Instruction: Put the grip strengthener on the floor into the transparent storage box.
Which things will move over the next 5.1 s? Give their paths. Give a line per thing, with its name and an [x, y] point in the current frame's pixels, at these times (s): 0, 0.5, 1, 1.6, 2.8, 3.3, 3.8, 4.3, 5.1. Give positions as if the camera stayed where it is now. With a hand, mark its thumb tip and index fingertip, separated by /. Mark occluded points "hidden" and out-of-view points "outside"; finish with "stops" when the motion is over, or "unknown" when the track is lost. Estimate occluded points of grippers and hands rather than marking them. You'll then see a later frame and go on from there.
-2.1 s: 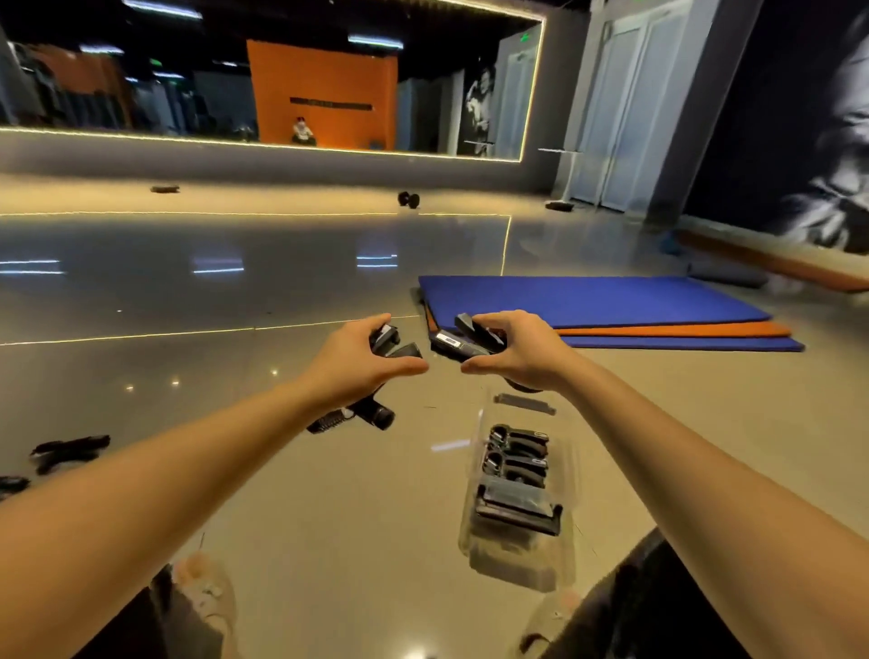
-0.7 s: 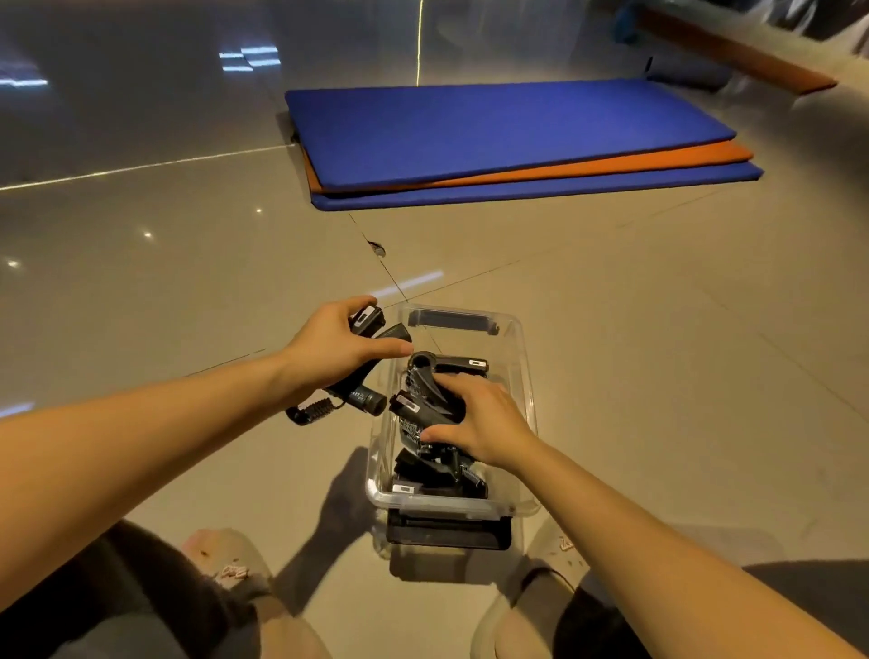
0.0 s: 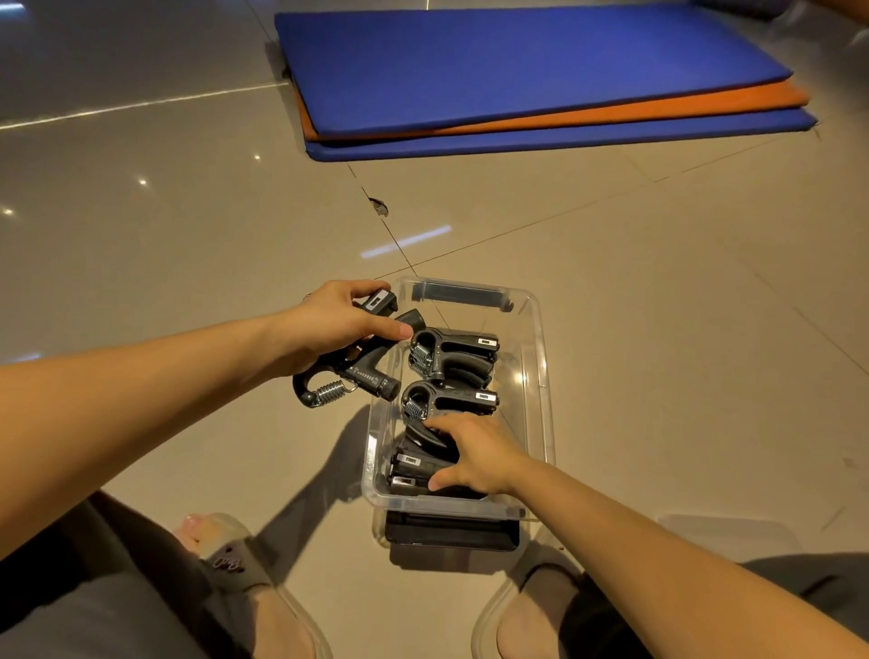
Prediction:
black grip strengthener: [358, 353] [365, 362] [384, 353] [439, 315] [438, 406] [441, 439] stops
left hand: [407, 335]/[395, 289] [420, 348]/[410, 300] [441, 345]/[437, 286] [395, 295]/[405, 296] [385, 414]/[390, 328] [360, 419]/[353, 332] outside outside outside
right hand: [425, 483]/[426, 416] [427, 475]/[422, 429] [438, 329]/[433, 338] [475, 318]/[496, 278] [446, 416]/[450, 377] [421, 352]/[435, 318] outside/[10, 329] outside outside

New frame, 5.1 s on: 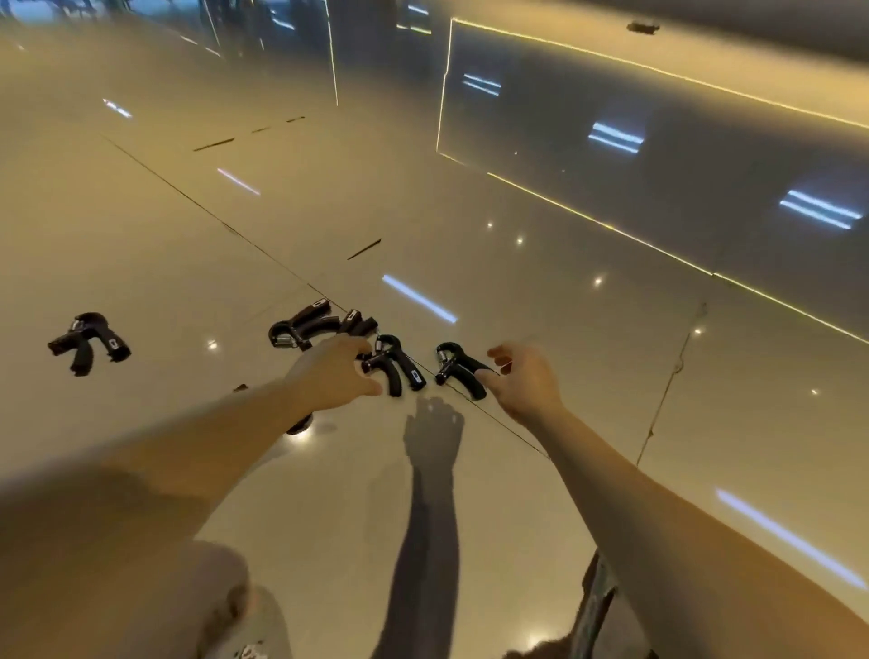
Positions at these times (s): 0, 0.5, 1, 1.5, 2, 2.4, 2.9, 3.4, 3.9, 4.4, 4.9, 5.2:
black grip strengthener: [462, 370] [458, 365] [470, 371] [511, 361] [640, 381] hidden hidden hidden hidden outside outside hidden
black grip strengthener: [392, 364] [398, 363] [411, 375] [434, 365] [504, 416] hidden hidden hidden hidden hidden hidden hidden
left hand: [385, 388]/[370, 347] [397, 393]/[407, 346] [435, 399]/[425, 366] [465, 383]/[447, 354] [584, 472]/[541, 366] unknown
right hand: [478, 369]/[487, 353] [455, 376]/[465, 361] [472, 383]/[479, 372] [509, 377]/[519, 364] [625, 412]/[655, 368] unknown

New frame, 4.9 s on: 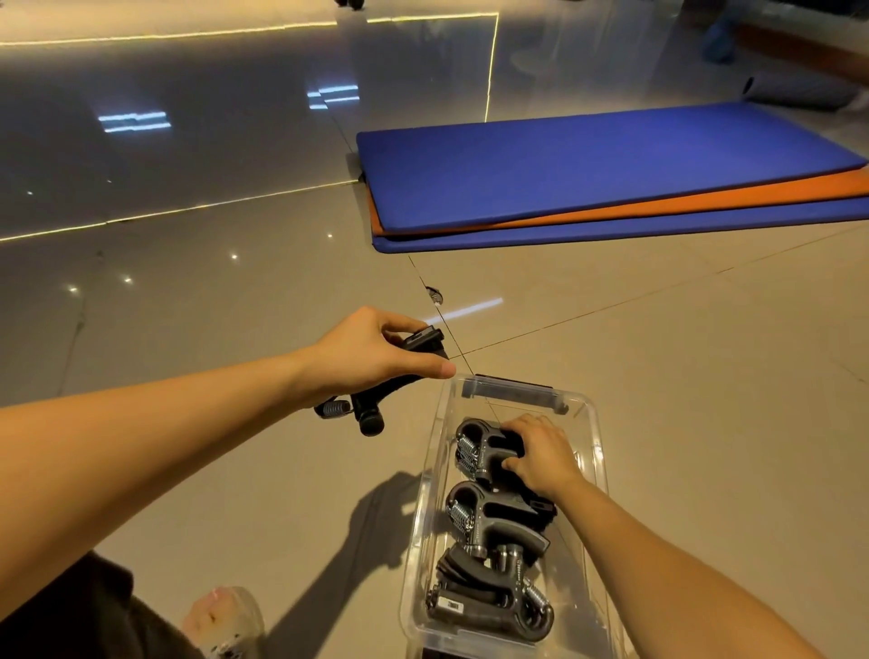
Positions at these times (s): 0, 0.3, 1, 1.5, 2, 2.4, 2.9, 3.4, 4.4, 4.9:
black grip strengthener: [383, 380] [388, 383] [454, 368] [467, 367] [497, 420] [492, 446] [491, 446] [484, 462] stops
left hand: [452, 361]/[442, 340] [466, 367]/[456, 340] [485, 366]/[481, 335] [422, 341]/[434, 346] [447, 437]/[444, 371] [435, 508]/[448, 405] [434, 507]/[447, 407] [414, 505]/[422, 415] unknown
right hand: [502, 462]/[501, 424] [488, 377]/[484, 387] [502, 333]/[492, 345] [483, 381]/[495, 327] [505, 434]/[509, 392] [500, 454]/[506, 416] [498, 450]/[504, 415] [483, 426]/[500, 397] outside unknown

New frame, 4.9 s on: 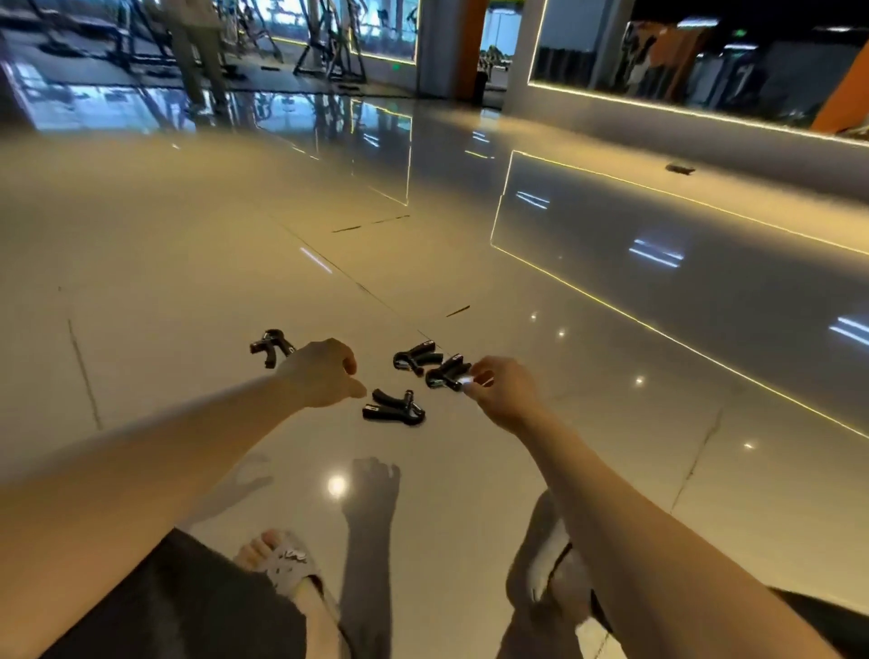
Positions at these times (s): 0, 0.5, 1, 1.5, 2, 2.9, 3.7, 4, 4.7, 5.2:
black grip strengthener: [395, 409] [395, 409] [406, 414] [394, 408] [387, 409] [571, 422] hidden hidden hidden outside
black grip strengthener: [448, 374] [448, 374] [442, 369] [443, 388] [449, 415] [715, 431] hidden hidden hidden outside
left hand: [369, 389]/[353, 369] [399, 401]/[387, 375] [414, 419]/[404, 389] [406, 408]/[386, 386] [403, 413]/[377, 389] [591, 474]/[578, 362] unknown
right hand: [462, 384]/[469, 378] [451, 372]/[455, 359] [437, 386]/[436, 362] [426, 390]/[441, 380] [433, 400]/[448, 400] [670, 387]/[694, 391] unknown

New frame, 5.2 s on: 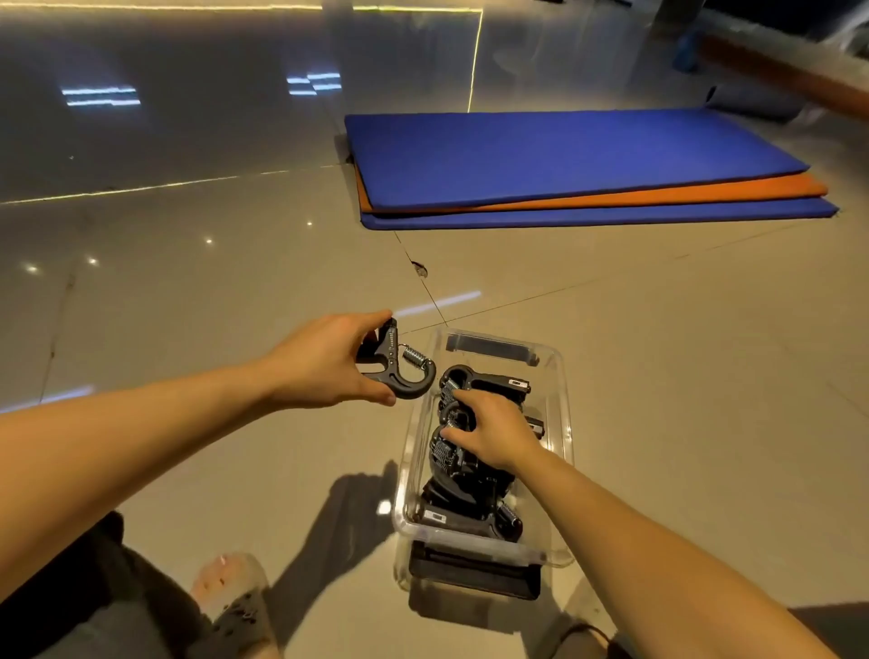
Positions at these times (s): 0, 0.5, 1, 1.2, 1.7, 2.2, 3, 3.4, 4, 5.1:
black grip strengthener: [391, 363] [400, 346] [402, 354] [405, 356] [477, 388] [493, 460] [481, 502] [473, 505] stops
black grip strengthener: [464, 435] [458, 437] [461, 446] [464, 446] [481, 445] stops
left hand: [399, 398]/[395, 309] [406, 381]/[401, 295] [407, 388]/[405, 304] [412, 391]/[412, 307] [483, 417]/[489, 318] [474, 487]/[486, 427] [471, 520]/[482, 479] [477, 453]/[480, 401] [488, 453]/[489, 410] outside
right hand: [440, 428]/[453, 387] [432, 430]/[444, 411] [460, 422]/[476, 408] [475, 407]/[486, 400] [497, 382]/[490, 370] [544, 434]/[540, 434] [577, 444]/[572, 434] [569, 437]/[571, 420] [567, 437]/[571, 421] outside

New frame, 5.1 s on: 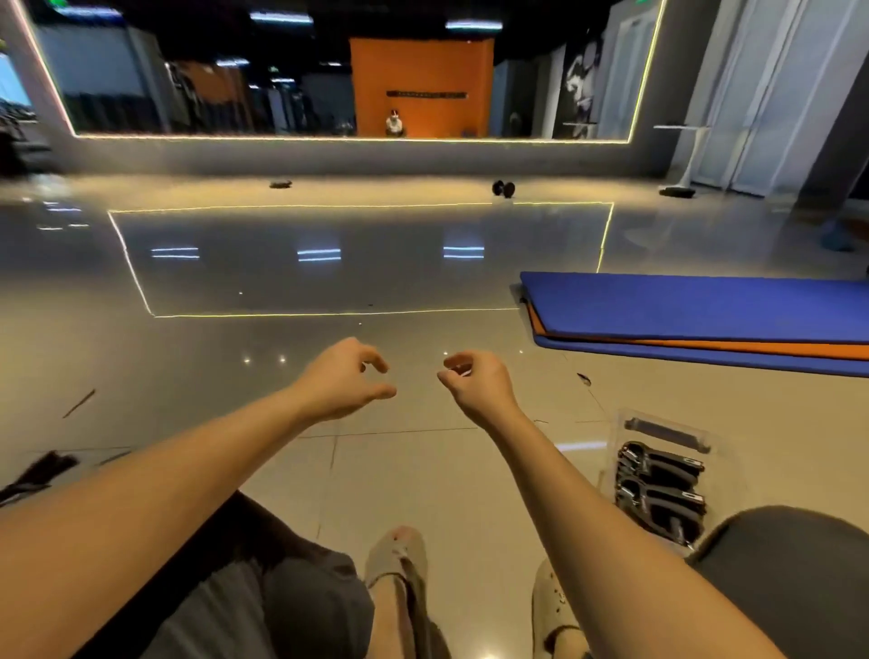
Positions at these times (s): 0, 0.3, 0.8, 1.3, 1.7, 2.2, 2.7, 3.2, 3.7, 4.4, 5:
black grip strengthener: hidden outside outside outside outside outside outside outside outside [32, 239] [466, 315]
black grip strengthener: [37, 476] [37, 476] [37, 476] [37, 476] [19, 486] [35, 501] outside outside outside [204, 251] [575, 363]
left hand: [397, 389]/[386, 370] [176, 399]/[165, 381] outside outside outside outside outside outside outside [82, 293]/[41, 228] [471, 365]/[463, 307]
right hand: [439, 369]/[444, 363] [252, 377]/[261, 369] outside outside [25, 470]/[11, 463] [19, 491]/[27, 474] outside outside outside [175, 275]/[217, 227] [556, 389]/[603, 339]

